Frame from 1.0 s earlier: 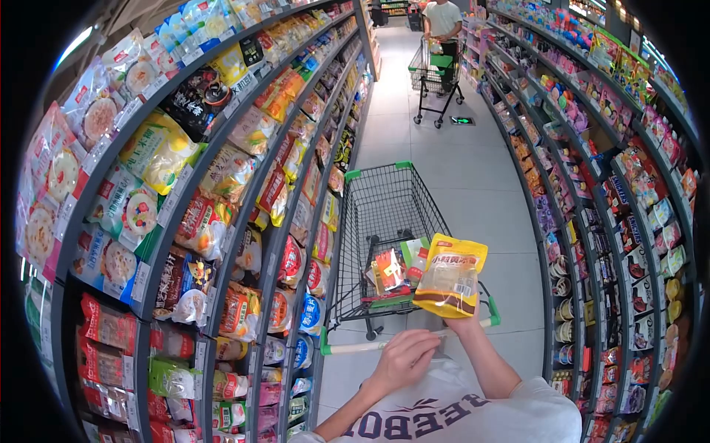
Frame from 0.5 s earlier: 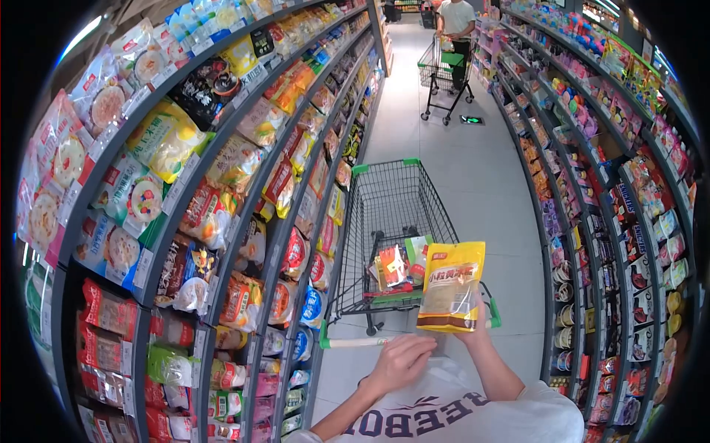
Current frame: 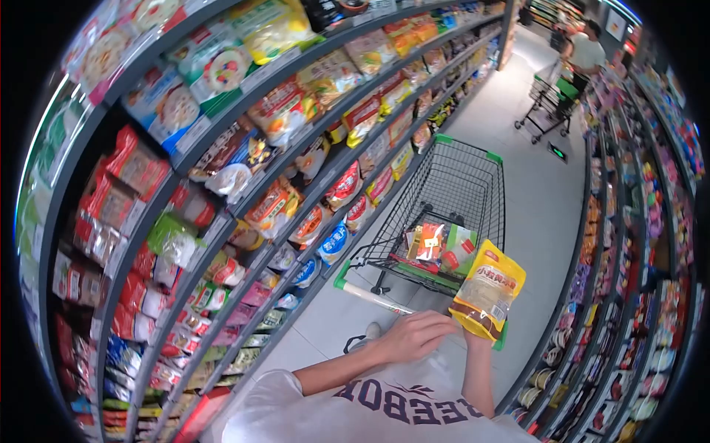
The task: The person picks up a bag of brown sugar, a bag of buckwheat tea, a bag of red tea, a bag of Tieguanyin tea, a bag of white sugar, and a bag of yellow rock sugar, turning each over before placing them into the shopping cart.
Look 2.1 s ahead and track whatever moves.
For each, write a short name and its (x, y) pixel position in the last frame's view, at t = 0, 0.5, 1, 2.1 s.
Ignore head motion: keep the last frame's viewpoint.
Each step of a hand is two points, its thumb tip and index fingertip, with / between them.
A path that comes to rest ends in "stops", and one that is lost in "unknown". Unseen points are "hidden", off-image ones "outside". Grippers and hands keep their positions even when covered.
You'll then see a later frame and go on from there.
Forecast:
yellow bag of rock sugar: (487, 291) (488, 274) (474, 254) (459, 258)
left hand: (441, 337)/(452, 328) (414, 303)/(413, 299) (416, 305)/(412, 301) (418, 311)/(414, 311)
right hand: (499, 302)/(487, 288) (507, 268)/(489, 261) (477, 239)/(471, 241) (448, 282)/(448, 284)

